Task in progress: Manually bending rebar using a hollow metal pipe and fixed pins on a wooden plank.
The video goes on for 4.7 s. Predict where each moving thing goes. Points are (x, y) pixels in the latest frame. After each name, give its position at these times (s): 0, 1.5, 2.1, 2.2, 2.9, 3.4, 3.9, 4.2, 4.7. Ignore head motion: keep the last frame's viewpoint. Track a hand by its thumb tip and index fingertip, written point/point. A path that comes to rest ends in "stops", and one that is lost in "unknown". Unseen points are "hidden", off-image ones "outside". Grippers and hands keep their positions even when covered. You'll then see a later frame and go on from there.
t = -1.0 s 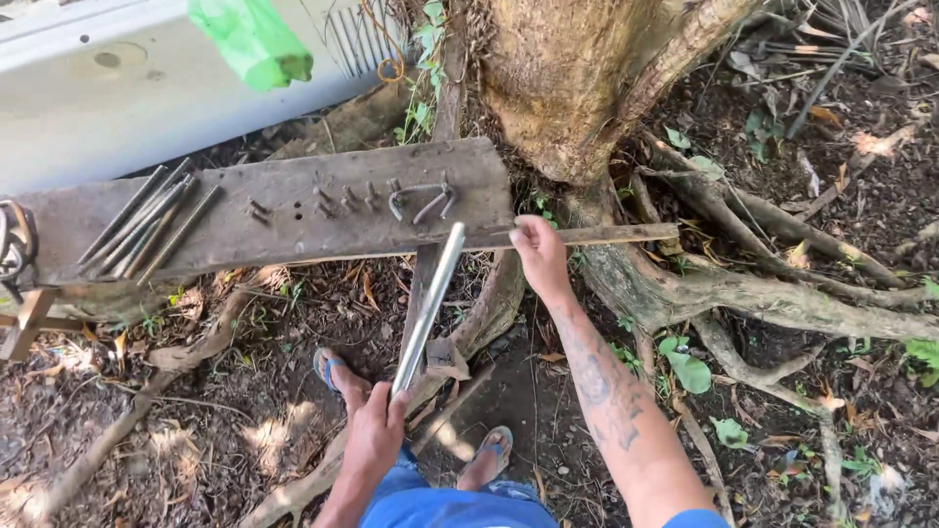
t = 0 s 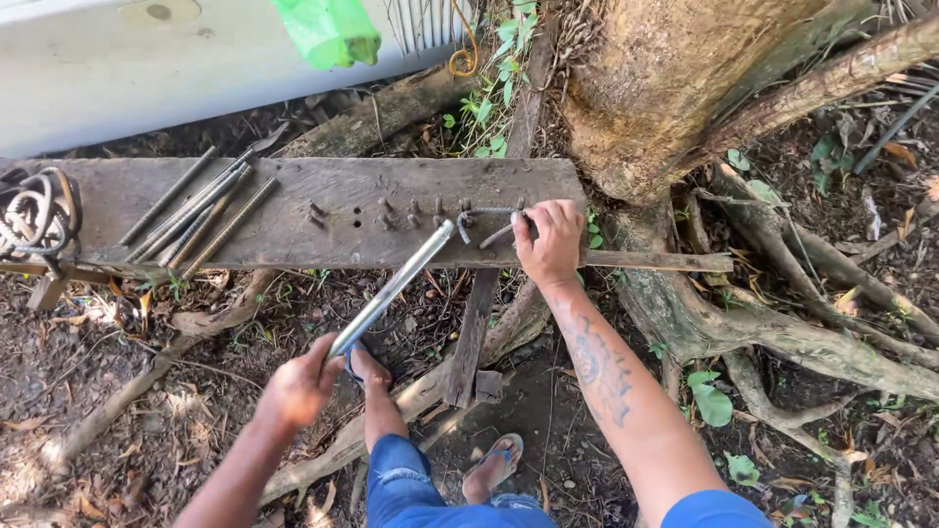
hollow silver metal pipe: (390, 290) (428, 323) (434, 337) (434, 342) (404, 336) (413, 314) (414, 307) (419, 310) (421, 327)
bent rebar piece: (491, 213) (489, 212) (486, 217) (483, 212) (474, 212) (475, 209) (475, 202) (472, 206) (471, 243)
left hand: (341, 361)/(335, 341) (408, 393)/(392, 385) (426, 407)/(406, 400) (426, 425)/(413, 420) (390, 396)/(391, 417) (400, 394)/(386, 389) (399, 395)/(390, 377) stops
right hand: (513, 218)/(524, 215) (520, 216)/(523, 214) (510, 211)/(515, 200) (497, 209)/(496, 196) (490, 216)/(485, 211) (489, 204)/(486, 204) (488, 194)/(484, 201) (493, 193)/(488, 201) (491, 213)/(489, 221)

